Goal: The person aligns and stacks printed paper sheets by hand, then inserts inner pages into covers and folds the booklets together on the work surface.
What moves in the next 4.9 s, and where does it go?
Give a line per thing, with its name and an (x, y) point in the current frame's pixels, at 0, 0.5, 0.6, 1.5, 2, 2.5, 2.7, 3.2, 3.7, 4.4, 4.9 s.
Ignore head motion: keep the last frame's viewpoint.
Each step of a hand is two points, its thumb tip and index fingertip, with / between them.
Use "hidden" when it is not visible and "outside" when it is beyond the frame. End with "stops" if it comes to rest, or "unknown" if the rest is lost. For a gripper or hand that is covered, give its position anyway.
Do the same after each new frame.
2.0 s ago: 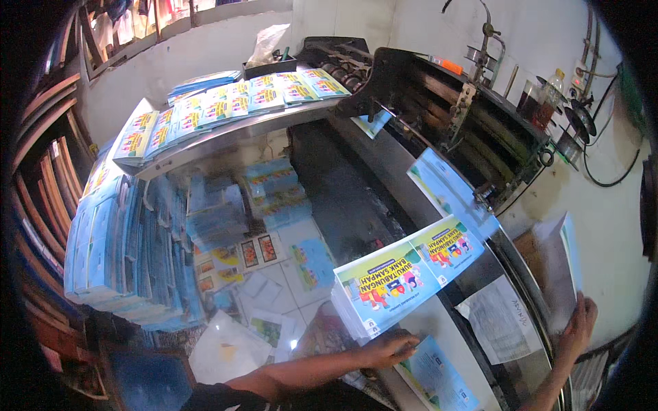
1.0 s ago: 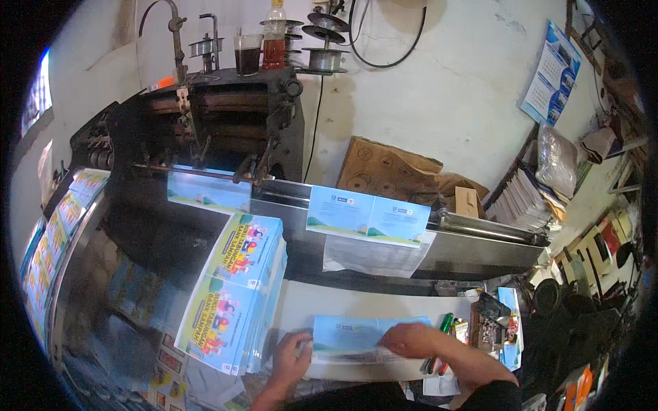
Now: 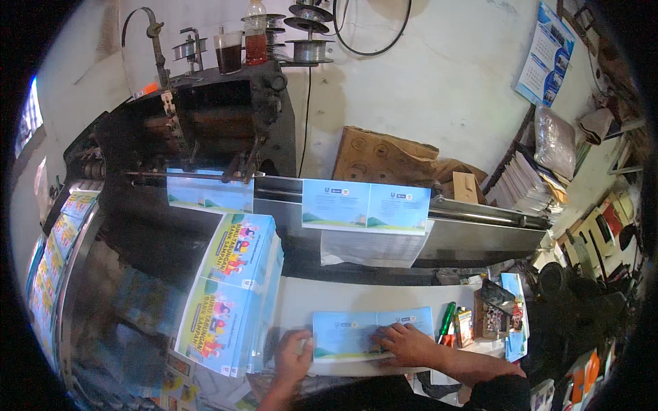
folded blue booklet: (370, 338) (368, 210) (363, 130) (211, 192) (211, 192) (211, 192) (211, 192) (211, 192) (211, 192) hidden hidden
folded blue booklet: hidden (373, 331) (373, 331) (370, 353) (366, 151) (369, 117) (353, 204) (207, 204) stops
folded blue booklet: hidden hidden hidden hidden (372, 329) (372, 329) (372, 329) (369, 350) (356, 174) (208, 199) (208, 199)
folded blue booklet: hidden hidden hidden hidden hidden hidden hidden hidden (365, 325) (363, 345) (347, 227)
left hand: (311, 342)/(306, 334) (307, 342)/(302, 332) (309, 341)/(305, 331) (303, 346)/(305, 333) (307, 346)/(305, 330) (310, 340)/(309, 331) (311, 344)/(309, 333) (296, 344)/(301, 331) (297, 347)/(302, 330) (298, 347)/(304, 331) (293, 350)/(301, 329)
right hand: (381, 361)/(374, 336) (417, 202)/(406, 188) (416, 163)/(405, 145) (392, 377)/(380, 358) (428, 175)/(423, 156) (392, 138)/(382, 122) (376, 225)/(367, 214) (381, 382)/(373, 354) (424, 173)/(410, 158) (377, 380)/(370, 349) (432, 201)/(422, 188)

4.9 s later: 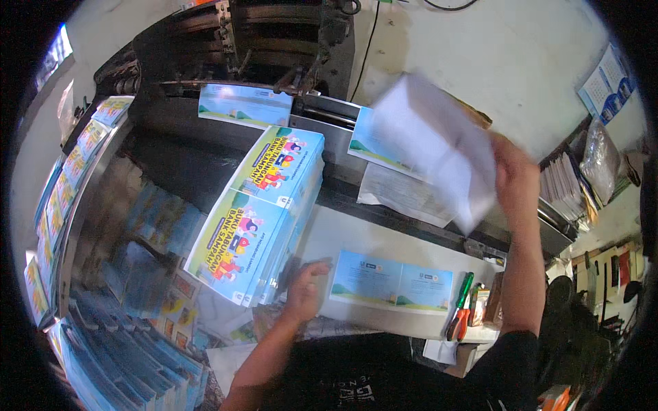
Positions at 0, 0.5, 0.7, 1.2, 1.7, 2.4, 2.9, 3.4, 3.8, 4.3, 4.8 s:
bundle of blue booklets: (255, 209) (255, 209) (255, 209) (255, 209) (255, 209) (255, 209) (251, 205) (265, 214) (379, 289) (382, 309) (390, 289)
folded blue booklet: (432, 149) (412, 149) (211, 99) stops
folded blue booklet: (391, 283) (391, 283) (391, 283) (394, 280) (410, 129) (361, 130) stops
left hand: (312, 286)/(323, 265) (323, 281)/(328, 271) (320, 283)/(326, 271) (307, 286)/(322, 265) (340, 303)/(336, 284) (163, 273)/(158, 257) (201, 277)/(205, 262) (221, 287)/(205, 266) (317, 338)/(284, 302) (329, 320)/(327, 296) (336, 320)/(299, 271)
right hand: (493, 161)/(487, 145) (418, 191)/(411, 175) (394, 284)/(400, 247) (444, 264)/(437, 256) (424, 142)/(415, 124) (332, 160)/(325, 147) (318, 156)/(309, 144) (325, 165)/(318, 163) (453, 281)/(455, 255) (402, 349)/(417, 308) (416, 301)/(413, 276)

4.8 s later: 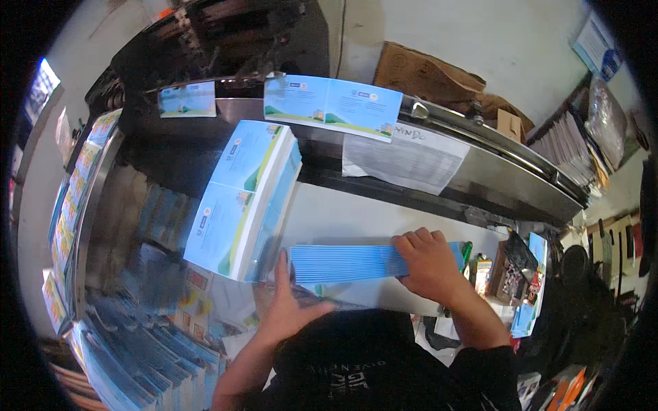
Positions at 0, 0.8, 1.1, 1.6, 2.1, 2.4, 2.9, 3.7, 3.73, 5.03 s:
bundle of blue booklets: (372, 263) (377, 251) (376, 260) stops
folded blue booklet: hidden hidden (375, 256) (371, 250) (381, 231) (380, 170) (366, 112) stops
folded blue booklet: hidden hidden hidden hidden hidden (373, 253) (373, 253) (382, 235) (381, 234) (237, 99)
left hand: (320, 298)/(281, 250) (317, 275)/(304, 247) (321, 262)/(308, 235) (371, 309)/(361, 277) (370, 304)/(368, 274) (359, 303)/(355, 275) (332, 292)/(314, 265) (368, 314)/(369, 284) (368, 315)/(369, 284) (308, 270)/(282, 235)
right hand: (403, 275)/(397, 249) (432, 272)/(444, 241) (422, 266)/(444, 236) (401, 249)/(399, 231) (399, 201)/(397, 188) (442, 146)/(433, 132) (402, 187)/(396, 173) (403, 204)/(402, 195) (402, 204)/(400, 196) (405, 256)/(393, 246)

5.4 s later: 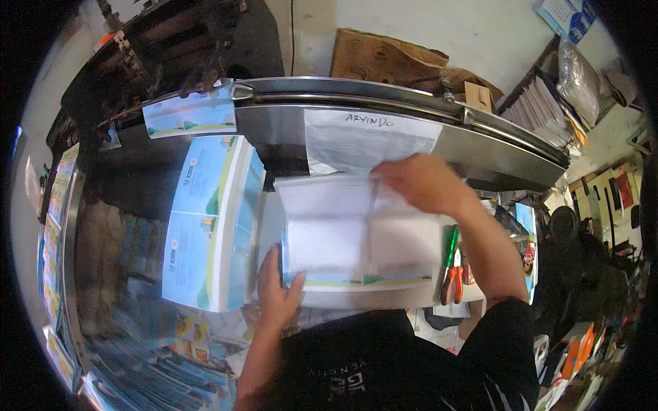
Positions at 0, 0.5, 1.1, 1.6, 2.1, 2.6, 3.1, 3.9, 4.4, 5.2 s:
folded blue booklet: (360, 221) (184, 113) (184, 113) (184, 113) (184, 113) (184, 113) hidden hidden hidden hidden
folded blue booklet: (360, 277) (360, 277) (369, 240) (362, 190) (182, 114) stops
folded blue booklet: hidden hidden hidden (358, 259) (358, 259) (360, 237) (360, 219) (358, 104) (183, 116) (183, 116)
folded blue booklet: hidden hidden hidden hidden hidden hidden (363, 272) (363, 272) (356, 262) (354, 205)
right hand: (392, 177)/(383, 169) (382, 154)/(368, 140) (387, 205)/(383, 197) (398, 155)/(384, 145) (381, 195)/(368, 181) (385, 202)/(379, 192) (384, 186)/(376, 175) (379, 146)/(368, 133) (375, 299)/(365, 269) (390, 172)/(378, 162)

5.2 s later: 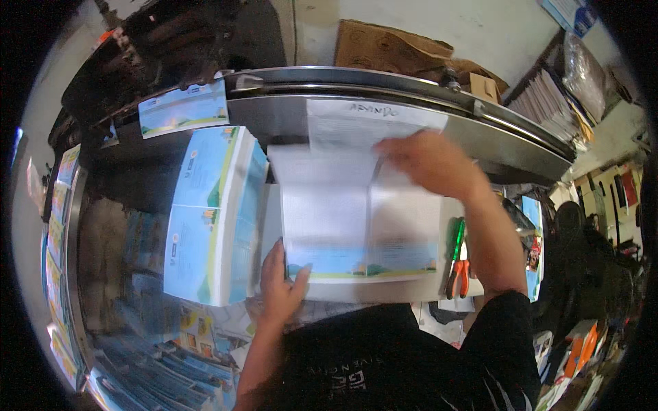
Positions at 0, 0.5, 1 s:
folded blue booklet: (358, 195) (360, 95) (360, 95)
folded blue booklet: (363, 259) (363, 259) (360, 233)
right hand: (394, 161)/(382, 151) (380, 179)/(367, 161) (384, 202)/(381, 194)

